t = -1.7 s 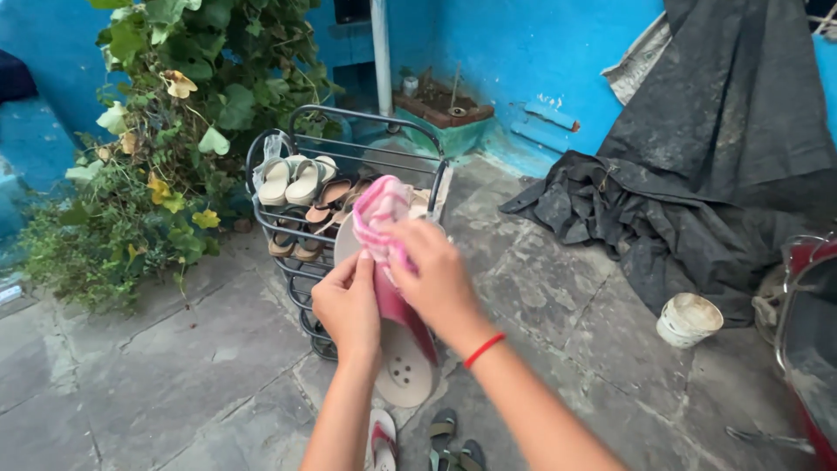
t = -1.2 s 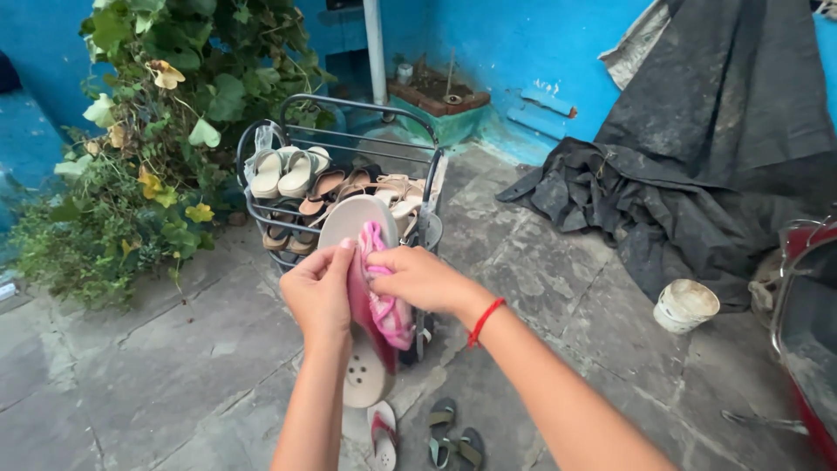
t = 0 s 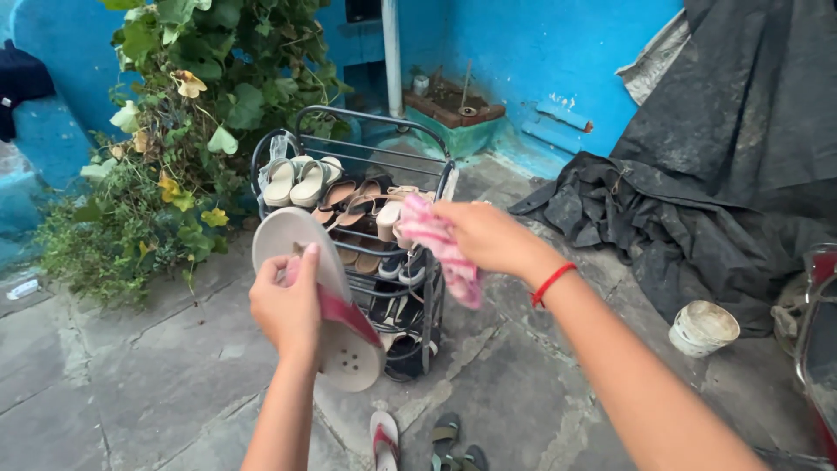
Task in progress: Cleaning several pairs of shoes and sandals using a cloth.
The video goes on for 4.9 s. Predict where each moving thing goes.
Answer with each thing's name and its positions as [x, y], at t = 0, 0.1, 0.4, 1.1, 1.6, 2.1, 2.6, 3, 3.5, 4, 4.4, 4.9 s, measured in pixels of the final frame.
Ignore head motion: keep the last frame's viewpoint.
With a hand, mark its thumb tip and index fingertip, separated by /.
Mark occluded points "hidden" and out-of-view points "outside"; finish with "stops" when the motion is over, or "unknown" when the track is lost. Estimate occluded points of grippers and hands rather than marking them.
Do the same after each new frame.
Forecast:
grey sandal with red strap: [323, 298] [329, 297] [361, 294] [341, 254] [355, 252] [323, 259] [339, 259] [331, 261] [306, 227] [301, 239] [309, 270] [332, 289]
pink striped cloth: [438, 249] [429, 239] [359, 212] [364, 240] [411, 249] [321, 237] [348, 239] [350, 218] [324, 250] [391, 295] [364, 252] [390, 297]
left hand: [313, 248]/[301, 266] [312, 248]/[306, 263] [340, 237]/[341, 239] [327, 207]/[323, 210] [317, 233]/[335, 231] [274, 236]/[323, 215] [301, 228]/[354, 224] [303, 231]/[347, 220] [263, 201]/[324, 206] [251, 205]/[296, 204] [319, 229]/[356, 229] [301, 252]/[341, 266]
right hand: [438, 253]/[433, 232] [433, 229]/[424, 213] [367, 231]/[374, 199] [355, 273]/[371, 236] [400, 241]/[399, 233] [352, 278]/[341, 255] [358, 268]/[341, 252] [348, 242]/[350, 234] [369, 279]/[344, 265] [398, 290]/[375, 278] [379, 277]/[359, 243] [410, 292]/[381, 276]

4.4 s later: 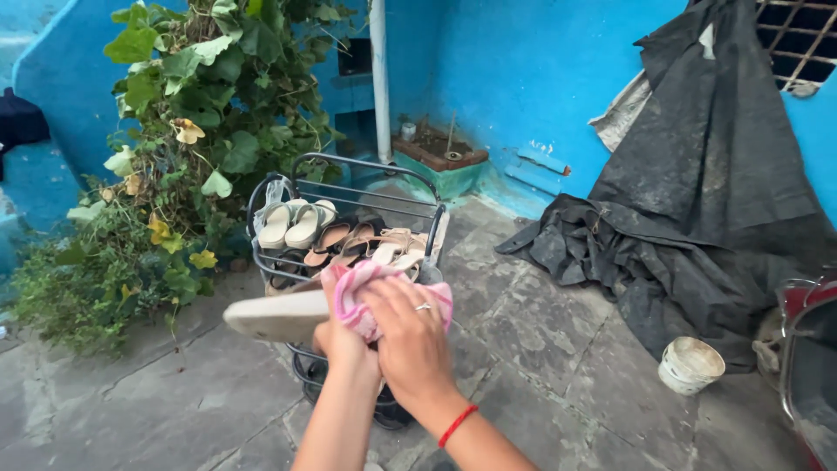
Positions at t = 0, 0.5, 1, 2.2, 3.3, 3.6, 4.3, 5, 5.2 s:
grey sandal with red strap: [314, 314] [333, 332] [332, 316] [347, 315] [384, 319] [381, 333] [392, 359] [311, 310] [324, 309]
pink striped cloth: [373, 296] [397, 340] [364, 302] [383, 353] [431, 287] [445, 282] [424, 293] [484, 241] [436, 239]
left hand: [326, 273]/[361, 271] [304, 295]/[342, 308] [301, 295]/[349, 285] [327, 312]/[348, 304] [361, 305]/[366, 283] [363, 325]/[365, 277] [390, 338]/[394, 292] [291, 314]/[285, 310] [306, 307]/[297, 304]
right hand: [388, 321]/[368, 288] [417, 335]/[388, 319] [364, 323]/[356, 295] [379, 327]/[382, 306] [426, 267]/[425, 247] [436, 246]/[432, 229] [409, 281]/[394, 279] [500, 216]/[499, 193] [435, 271]/[444, 258]

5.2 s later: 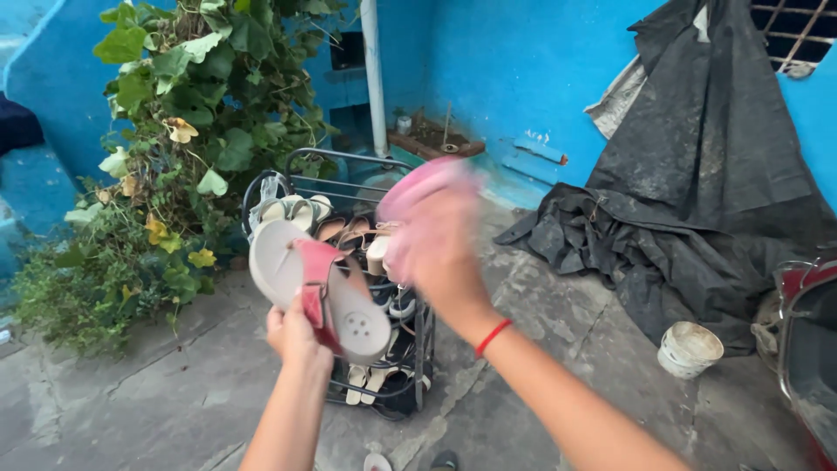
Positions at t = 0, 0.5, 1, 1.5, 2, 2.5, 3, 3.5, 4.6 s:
grey sandal with red strap: [319, 290] [342, 289] [359, 280] [358, 283] [370, 304] [328, 272] [284, 271] [284, 292] [447, 418]
pink striped cloth: [425, 216] [435, 185] [432, 211] [448, 232] [412, 243] [365, 221] [325, 199] [354, 323] [524, 463]
left hand: [301, 288]/[292, 287] [323, 281]/[312, 279] [338, 271]/[330, 269] [338, 272]/[336, 269] [356, 281]/[351, 262] [299, 250]/[314, 240] [261, 244]/[284, 243] [254, 279]/[262, 279] [437, 404]/[431, 399]
right hand: [425, 247]/[433, 234] [436, 229]/[437, 214] [463, 211]/[458, 185] [450, 233]/[426, 211] [428, 248]/[404, 228] [362, 232]/[349, 188] [309, 214]/[302, 188] [342, 330]/[332, 315] outside/[527, 440]

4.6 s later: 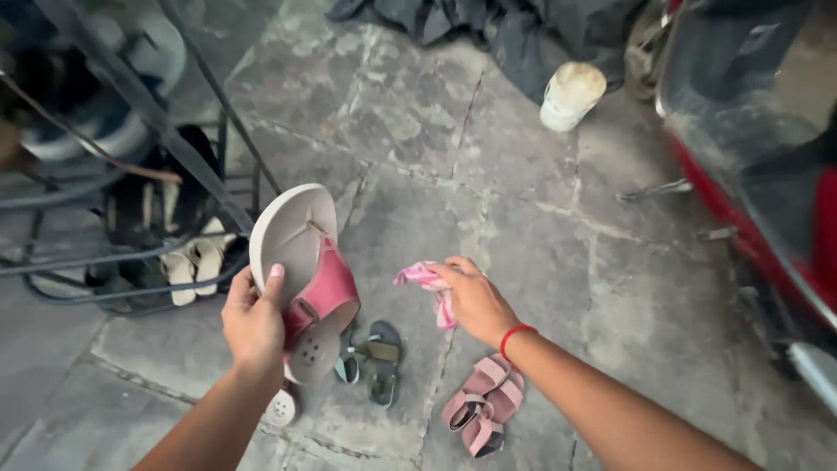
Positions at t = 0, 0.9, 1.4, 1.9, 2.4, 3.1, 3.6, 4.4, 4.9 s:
grey sandal with red strap: [305, 281] [297, 303] [151, 351] [113, 425] [138, 414] [152, 408] [110, 420] outside hidden
pink striped cloth: [432, 288] [458, 338] stops
grey sandal with red strap: [279, 400] [279, 400] [279, 400] [279, 400] [267, 383] [274, 373] [218, 367] outside hidden
left hand: [276, 269]/[270, 263] [270, 299]/[259, 297] [116, 356]/[98, 354] [86, 428]/[66, 435] [102, 417]/[99, 423] [118, 404]/[109, 410] [62, 425]/[68, 421] unknown
right hand: [457, 292]/[429, 262] [397, 326]/[402, 280] [241, 350]/[257, 295] [255, 403]/[256, 352] [292, 384]/[297, 374] [272, 395]/[296, 351] [253, 363]/[254, 349] outside unknown

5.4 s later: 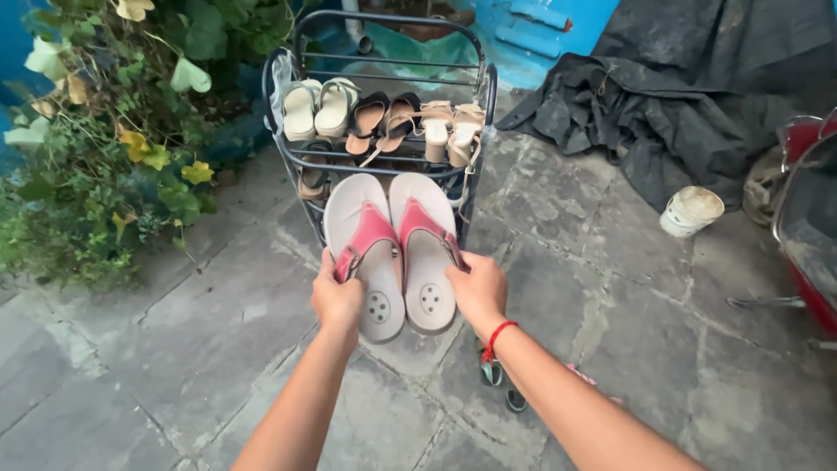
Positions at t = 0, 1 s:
grey sandal with red strap: [364, 256] [406, 297]
grey sandal with red strap: [425, 251] [449, 296]
left hand: [356, 283]/[325, 248] [401, 308]/[390, 304]
right hand: [450, 268]/[451, 256] [466, 300]/[468, 303]

